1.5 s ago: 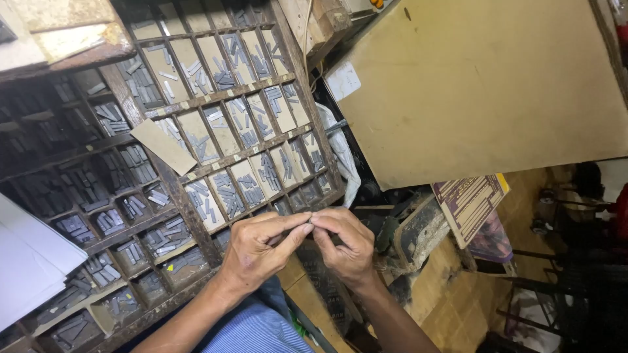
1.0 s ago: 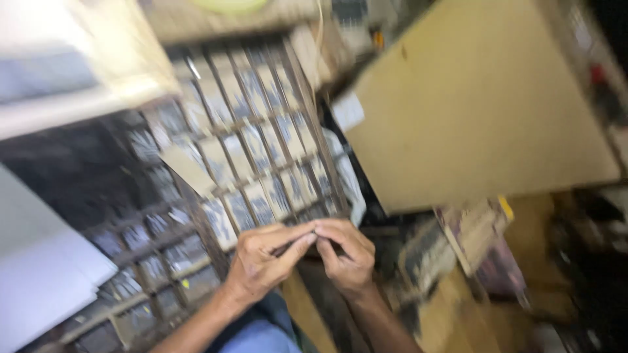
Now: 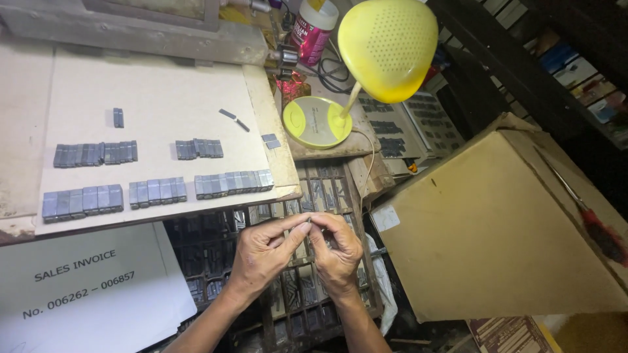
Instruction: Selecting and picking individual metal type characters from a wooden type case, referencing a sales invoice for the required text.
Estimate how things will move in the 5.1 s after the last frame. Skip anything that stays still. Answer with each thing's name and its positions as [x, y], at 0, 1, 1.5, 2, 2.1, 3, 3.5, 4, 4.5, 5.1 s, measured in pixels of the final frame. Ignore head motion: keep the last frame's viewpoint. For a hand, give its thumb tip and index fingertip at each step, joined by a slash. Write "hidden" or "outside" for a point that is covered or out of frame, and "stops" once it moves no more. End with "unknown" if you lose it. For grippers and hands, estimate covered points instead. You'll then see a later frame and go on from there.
small bunch of metal type pieces: [310, 220] [314, 225] [314, 226] [311, 225] [312, 225] [315, 230] [314, 235] [305, 227] [302, 233] [348, 279]
left hand: [306, 234]/[309, 216] [310, 235]/[313, 219] [310, 236]/[314, 220] [308, 234]/[312, 219] [309, 235]/[313, 219] [312, 238]/[313, 223] [308, 236]/[311, 232] [307, 228]/[306, 233] [303, 233]/[300, 236] [342, 285]/[346, 277]
right hand: [309, 227]/[312, 217] [311, 232]/[315, 226] [311, 233]/[316, 226] [309, 231]/[313, 224] [310, 232]/[313, 224] [315, 236]/[318, 228] [311, 243]/[314, 231] [356, 307]/[352, 300] [349, 306]/[347, 310] [364, 279]/[362, 274]

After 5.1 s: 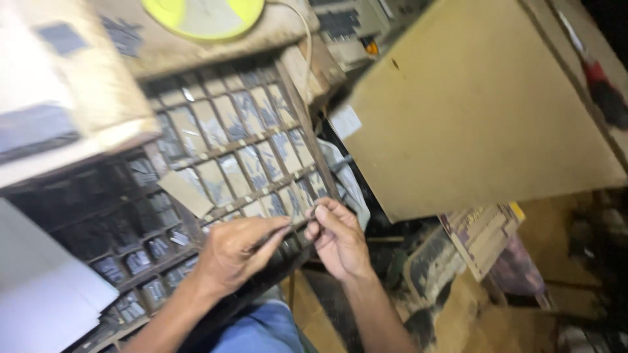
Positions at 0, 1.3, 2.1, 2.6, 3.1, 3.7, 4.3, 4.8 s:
small bunch of metal type pieces: [291, 226] [282, 212] [288, 221] [271, 201] [282, 219] [312, 231] [226, 233] [128, 229]
single metal type piece: [310, 215] [287, 211] [297, 219] [273, 201] [323, 200] [322, 228] hidden hidden
left hand: [284, 234]/[288, 224] [274, 217]/[278, 205] [278, 220]/[288, 210] [271, 213]/[278, 206] [277, 227]/[273, 234] [306, 240]/[312, 229] [212, 246]/[217, 231] [114, 246]/[106, 228]
right hand: [318, 211]/[317, 205] [291, 211]/[284, 206] [309, 215]/[303, 213] [272, 206]/[275, 195] [325, 203]/[329, 194] [329, 231]/[329, 219] [235, 229]/[233, 219] [139, 220]/[142, 216]

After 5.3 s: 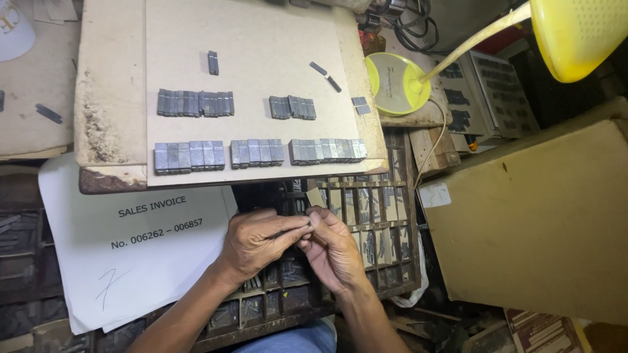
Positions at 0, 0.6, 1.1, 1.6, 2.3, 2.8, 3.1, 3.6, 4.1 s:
small bunch of metal type pieces: [310, 224] [321, 237] [323, 241] [321, 238] [320, 237] [322, 237] stops
left hand: [307, 233]/[307, 218] [317, 243]/[322, 229] [321, 246]/[324, 236] [322, 241]/[322, 239] [322, 241]/[319, 243] [319, 240]/[322, 242] [321, 242]/[323, 235] [319, 243]/[322, 232] [307, 239]/[322, 234]
right hand: [314, 217]/[309, 212] [323, 231]/[318, 229] [326, 237]/[319, 231] [321, 239]/[318, 233] [321, 242]/[317, 235] [328, 242]/[319, 231] [330, 243]/[325, 233] stops

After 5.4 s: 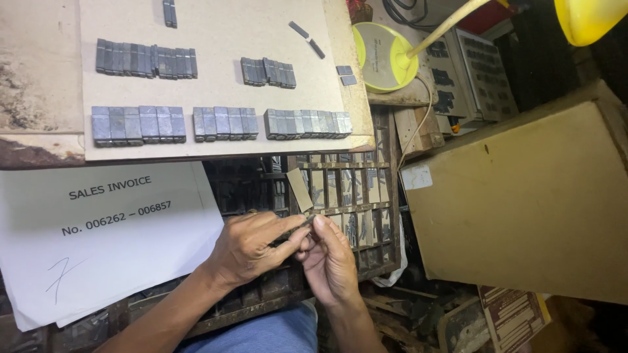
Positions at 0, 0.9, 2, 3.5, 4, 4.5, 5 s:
small bunch of metal type pieces: [309, 224] [308, 224] [302, 219] hidden [302, 218] stops
thin flat metal spacer: [316, 48] [316, 48] [316, 48] [319, 205] [309, 215] [303, 213] [303, 214]
left hand: [305, 227]/[304, 219] [303, 230]/[305, 220] [298, 221]/[304, 221] [274, 211]/[294, 204] [297, 226]/[300, 213] [297, 222]/[299, 208] [294, 219]/[298, 207]
right hand: [316, 220]/[311, 223] [314, 231]/[306, 223] [303, 217]/[299, 215] [321, 214]/[322, 201] [315, 222]/[313, 208] [308, 221]/[314, 208] [307, 221]/[314, 209]

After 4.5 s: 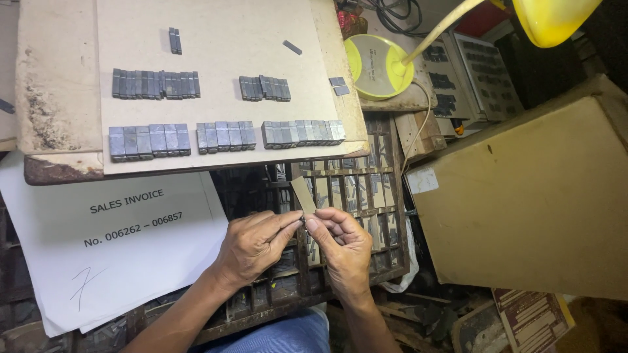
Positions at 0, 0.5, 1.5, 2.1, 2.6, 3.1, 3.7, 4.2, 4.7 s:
small bunch of metal type pieces: [301, 219] [302, 220] [304, 228] [303, 228] [303, 227] [308, 230] [309, 233] stops
left hand: [299, 226]/[301, 213] [297, 224]/[300, 211] [301, 230]/[305, 229] [300, 231]/[303, 234] [302, 235]/[302, 233] [305, 237]/[306, 225] stops
right hand: [310, 224]/[315, 212] [310, 225]/[316, 213] [297, 236]/[299, 216] [295, 236]/[296, 219] [297, 235]/[298, 218] [312, 237]/[308, 229] [312, 242]/[309, 231] stops

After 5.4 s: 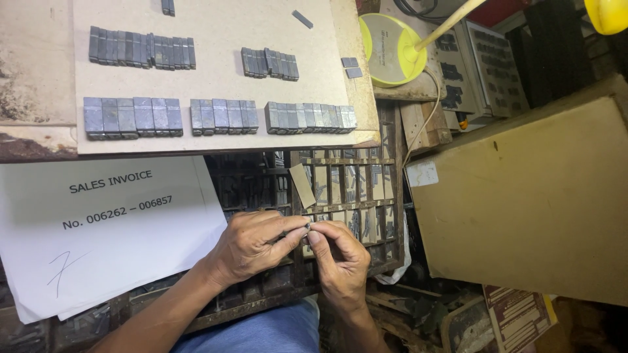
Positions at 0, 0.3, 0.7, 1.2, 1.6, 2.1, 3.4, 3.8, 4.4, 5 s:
small bunch of metal type pieces: [308, 227] [309, 228] [308, 230] [318, 222] [290, 200] [287, 200] [288, 199] [288, 200] [288, 201] hidden
thin flat metal spacer: hidden hidden hidden hidden hidden outside outside [160, 7] [167, 5] hidden
left hand: [305, 232]/[306, 219] [305, 232]/[308, 219] [299, 233]/[308, 228] [309, 237]/[319, 226] [286, 209]/[288, 194] [281, 208]/[284, 195] [284, 208]/[285, 198] [284, 209]/[286, 197] [283, 211]/[287, 199] [294, 233]/[302, 234]
right hand: [312, 235]/[309, 225] [313, 235]/[309, 225] [312, 230]/[311, 225] [328, 215]/[320, 210] [367, 176]/[363, 159] [209, 5]/outside [183, 32]/outside [186, 25]/outside [205, 24]/outside [179, 12]/outside

